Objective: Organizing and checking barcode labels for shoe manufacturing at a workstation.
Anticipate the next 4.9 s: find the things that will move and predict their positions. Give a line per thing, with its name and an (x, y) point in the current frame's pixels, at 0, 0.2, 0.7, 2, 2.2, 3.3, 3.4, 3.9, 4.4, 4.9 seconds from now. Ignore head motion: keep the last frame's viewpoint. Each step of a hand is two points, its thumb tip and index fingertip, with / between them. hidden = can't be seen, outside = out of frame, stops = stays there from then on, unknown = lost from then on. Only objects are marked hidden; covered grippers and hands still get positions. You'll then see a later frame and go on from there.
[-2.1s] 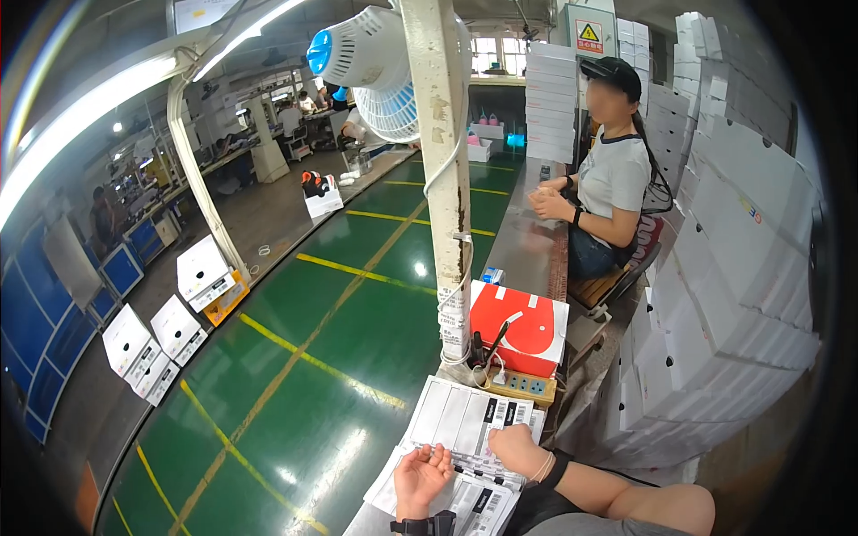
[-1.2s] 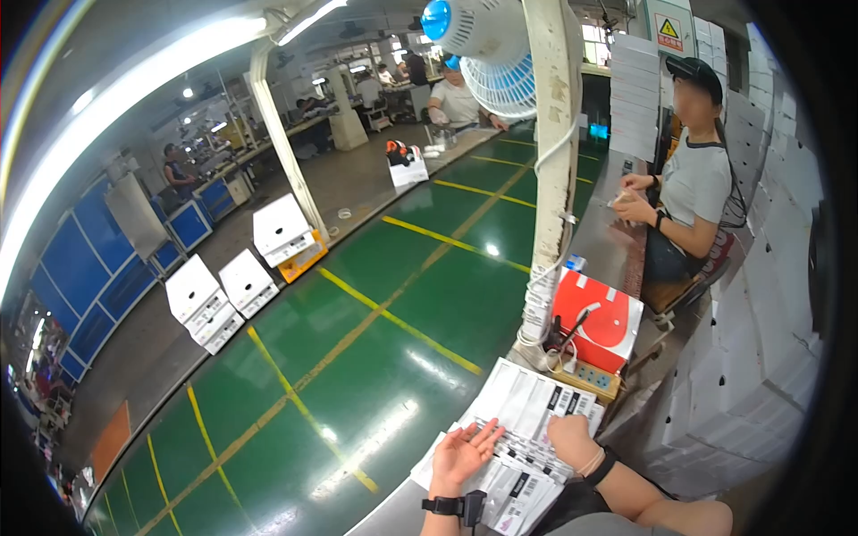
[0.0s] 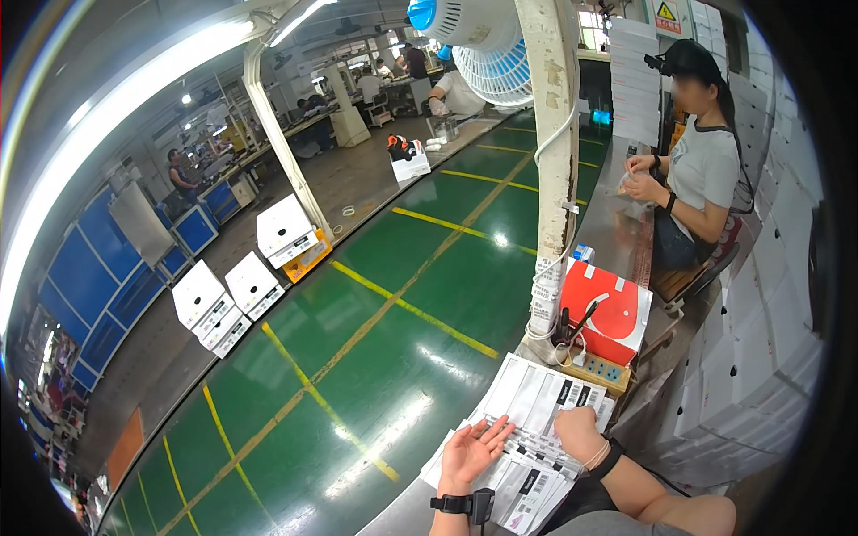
left hand: (469, 427)/(487, 424) (468, 426)/(486, 424) (467, 427)/(486, 424) (464, 426)/(481, 424) (466, 426)/(483, 425) (461, 422)/(466, 422) (458, 425)/(464, 425) (455, 424)/(458, 429) (454, 427)/(467, 423) (465, 426)/(471, 425)
right hand: (565, 437)/(567, 426) (562, 434)/(566, 427) (563, 434)/(567, 426) (559, 430)/(570, 418) (561, 432)/(570, 419) (478, 410)/(463, 419) stops

